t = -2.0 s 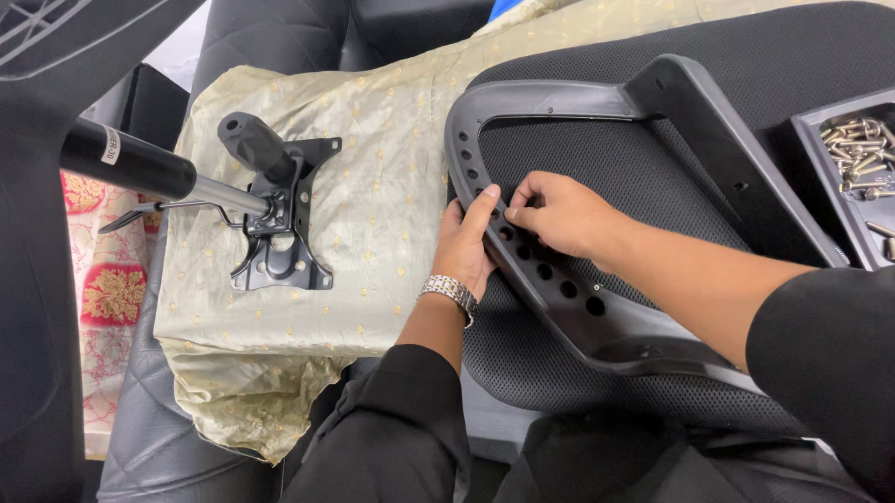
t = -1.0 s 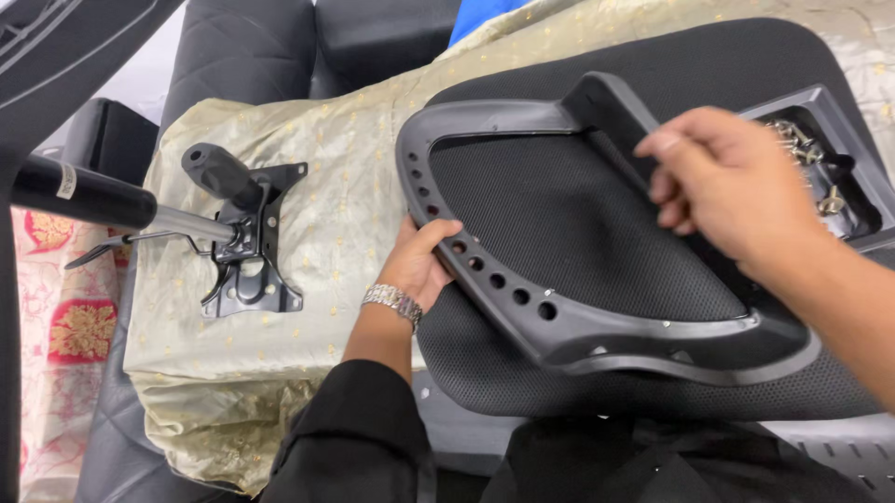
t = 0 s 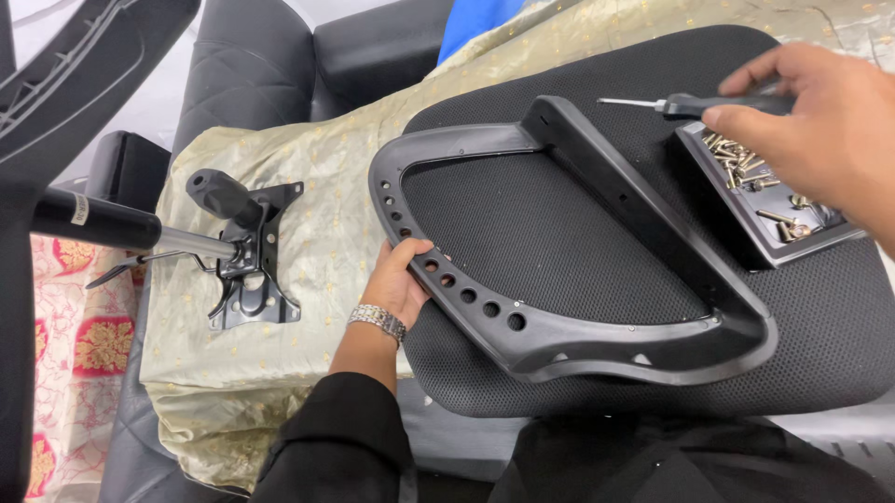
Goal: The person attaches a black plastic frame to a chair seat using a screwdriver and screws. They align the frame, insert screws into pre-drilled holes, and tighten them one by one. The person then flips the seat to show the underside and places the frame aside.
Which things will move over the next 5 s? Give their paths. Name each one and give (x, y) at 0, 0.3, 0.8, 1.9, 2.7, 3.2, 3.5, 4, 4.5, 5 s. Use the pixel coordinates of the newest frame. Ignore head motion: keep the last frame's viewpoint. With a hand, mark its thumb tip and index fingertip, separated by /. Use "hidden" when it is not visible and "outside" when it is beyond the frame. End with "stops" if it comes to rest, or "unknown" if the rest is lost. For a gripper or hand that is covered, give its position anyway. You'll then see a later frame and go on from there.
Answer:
black-handled screwdriver: (706, 106) (548, 144) (468, 205) (448, 207) (439, 207) (437, 219) (436, 208) (417, 211) (414, 217) (406, 218)
right hand: (720, 120)/(745, 93) (563, 168)/(575, 119) (471, 218)/(474, 175) (459, 227)/(443, 189) (425, 217)/(450, 177) (433, 188)/(447, 163) (443, 208)/(414, 170) (416, 217)/(403, 193) (417, 231)/(413, 219) (407, 227)/(406, 206)

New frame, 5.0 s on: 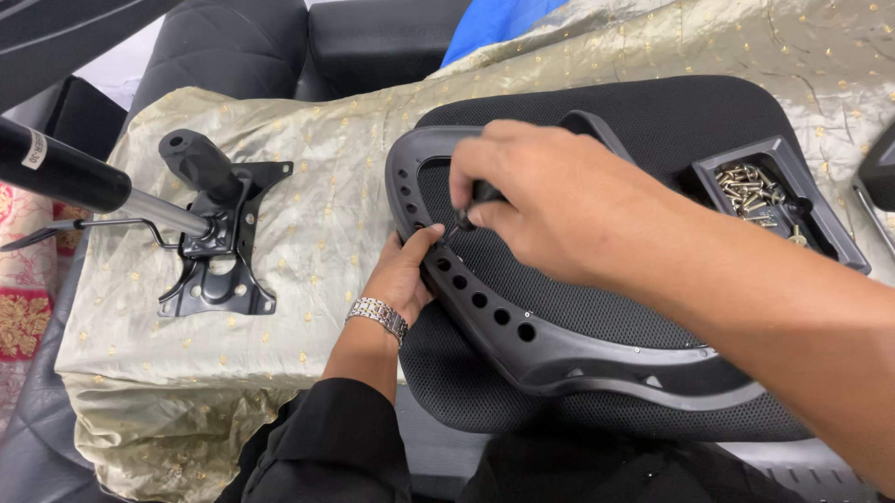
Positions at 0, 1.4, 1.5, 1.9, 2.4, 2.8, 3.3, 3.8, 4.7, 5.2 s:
black-handled screwdriver: (473, 210) (476, 214) (476, 220) (471, 224) (469, 219) (470, 225) (465, 219) (459, 215) (528, 183) (550, 261)
small silver screw: (446, 242) (444, 243) (445, 244) (443, 247) (446, 246) (444, 246) (444, 244) (442, 243) (492, 318) (492, 318)
right hand: (475, 219)/(473, 197) (462, 199)/(478, 174) (487, 203)/(514, 195) (473, 209)/(489, 195) (469, 205)/(483, 193) (472, 207)/(493, 194) (470, 195)/(488, 187) (453, 204)/(470, 189) (550, 204)/(542, 173) (715, 231)/(694, 222)

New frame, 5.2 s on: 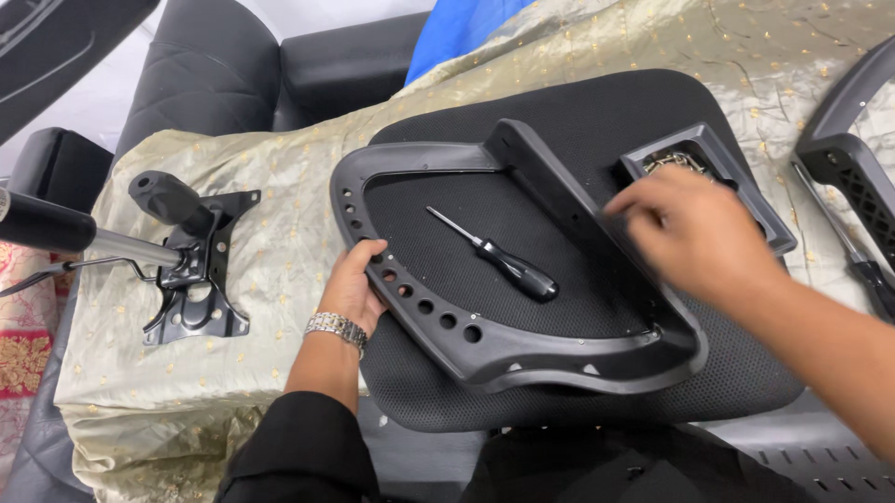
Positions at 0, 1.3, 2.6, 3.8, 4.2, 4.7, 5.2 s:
black plastic armrest frame: (484, 345) (583, 385) (587, 354) (582, 357) (580, 357) (598, 355) (599, 359)
black plastic tray of screws: (699, 170) (699, 179) (677, 150) (660, 146) stops
left hand: (378, 241)/(377, 243) (428, 310)/(431, 321) (435, 293)/(414, 355) (361, 222)/(358, 234) (332, 230)/(360, 255) (363, 229)/(384, 257) (366, 228)/(384, 247)
right hand: (641, 219)/(623, 213) (707, 183)/(717, 146) (741, 172)/(718, 177) (694, 200)/(719, 183) (688, 162)/(708, 151) (533, 245)/(546, 236) (551, 243)/(552, 236)

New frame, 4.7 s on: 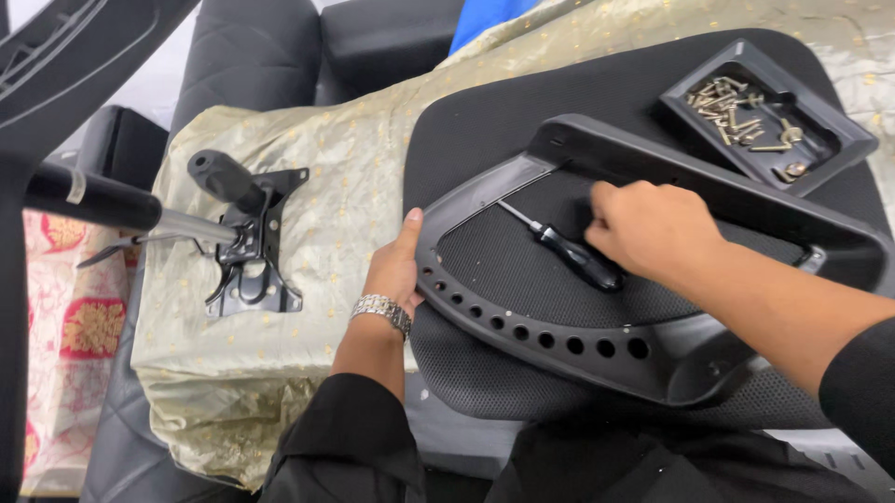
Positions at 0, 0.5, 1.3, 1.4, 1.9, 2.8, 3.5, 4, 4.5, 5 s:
black plastic armrest frame: (654, 348) (656, 353) (591, 372) (585, 372) (591, 375) (599, 371) (614, 378) (648, 368) (648, 355) (643, 355)
black-handled screwdriver: (565, 247) (565, 247) (565, 247) (565, 247) (565, 247) (565, 247) (565, 247) (561, 239) (557, 230) (467, 212)
small silver screw: hidden hidden (435, 223) (422, 228) (417, 234) (417, 252) stops
left hand: (413, 211)/(431, 239) (416, 210)/(431, 229) (436, 213)/(421, 246) (432, 208)/(424, 244) (434, 205)/(427, 242) (433, 203)/(439, 239) (431, 205)/(437, 242) (432, 245)/(421, 217) (422, 241)/(413, 221) (420, 239)/(413, 225)
right hand: (590, 231)/(604, 222) (609, 229)/(610, 221) (463, 222)/(455, 228) (455, 224)/(447, 231) (449, 229)/(442, 242) (439, 248)/(448, 259) (431, 252)/(450, 262) (489, 223)/(505, 225) (562, 262)/(550, 217) (465, 228)/(467, 193)

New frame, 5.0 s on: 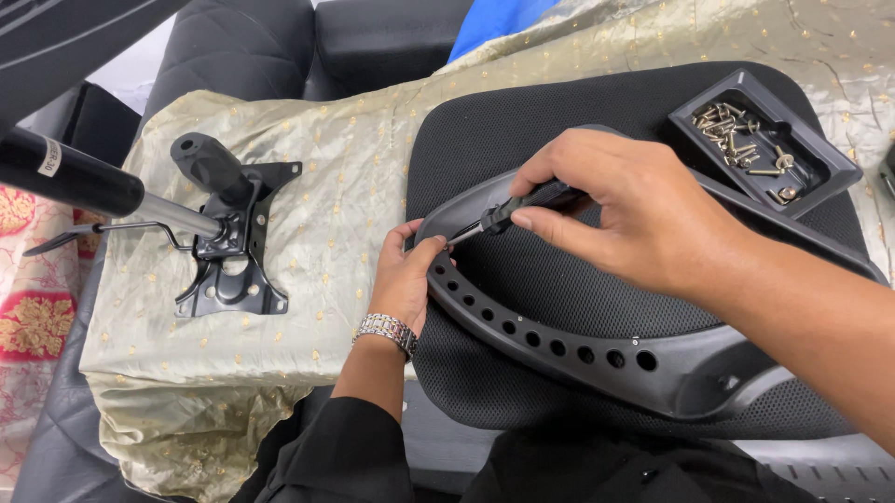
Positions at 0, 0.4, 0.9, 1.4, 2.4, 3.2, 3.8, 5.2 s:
black-handled screwdriver: (515, 210) (511, 211) (490, 225) (473, 217) (468, 205) (468, 235) hidden hidden
left hand: (440, 239)/(429, 224) (441, 238)/(430, 223) (439, 232)/(430, 221) (432, 210)/(434, 231) stops
right hand: (523, 224)/(525, 189) (517, 225)/(520, 192) (506, 246)/(506, 213) (490, 237)/(468, 204) (450, 223)/(458, 203) (467, 251)/(447, 230) (461, 223)/(476, 204) (441, 221)/(461, 206)

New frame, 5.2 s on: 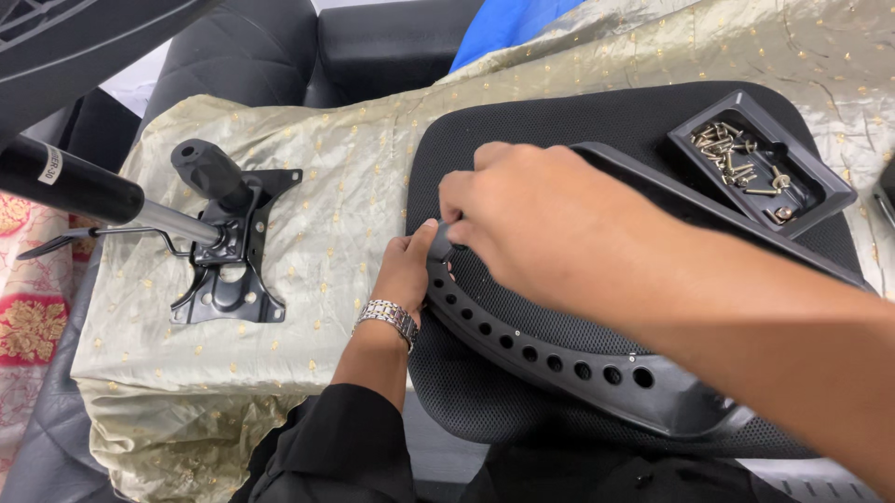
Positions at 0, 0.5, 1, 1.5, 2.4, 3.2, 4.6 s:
black plastic armrest frame: (660, 381) (662, 377) (659, 369) (639, 370) (661, 340) (618, 136) (616, 154)
black-handled screwdriver: hidden (463, 242) (496, 225) (595, 294) (646, 291) (646, 291) (628, 287)
left hand: (433, 221)/(435, 243) (433, 219)/(433, 242) (429, 220)/(429, 241) (493, 237)/(472, 188) (454, 289)/(416, 265) (551, 329)/(500, 348) (596, 272)/(587, 268)
right hand: (449, 234)/(468, 219) (491, 249)/(453, 241) (503, 230)/(503, 211) (639, 321)/(620, 279) (750, 267)/(733, 253) (666, 262)/(686, 192) (754, 177)/(713, 136)

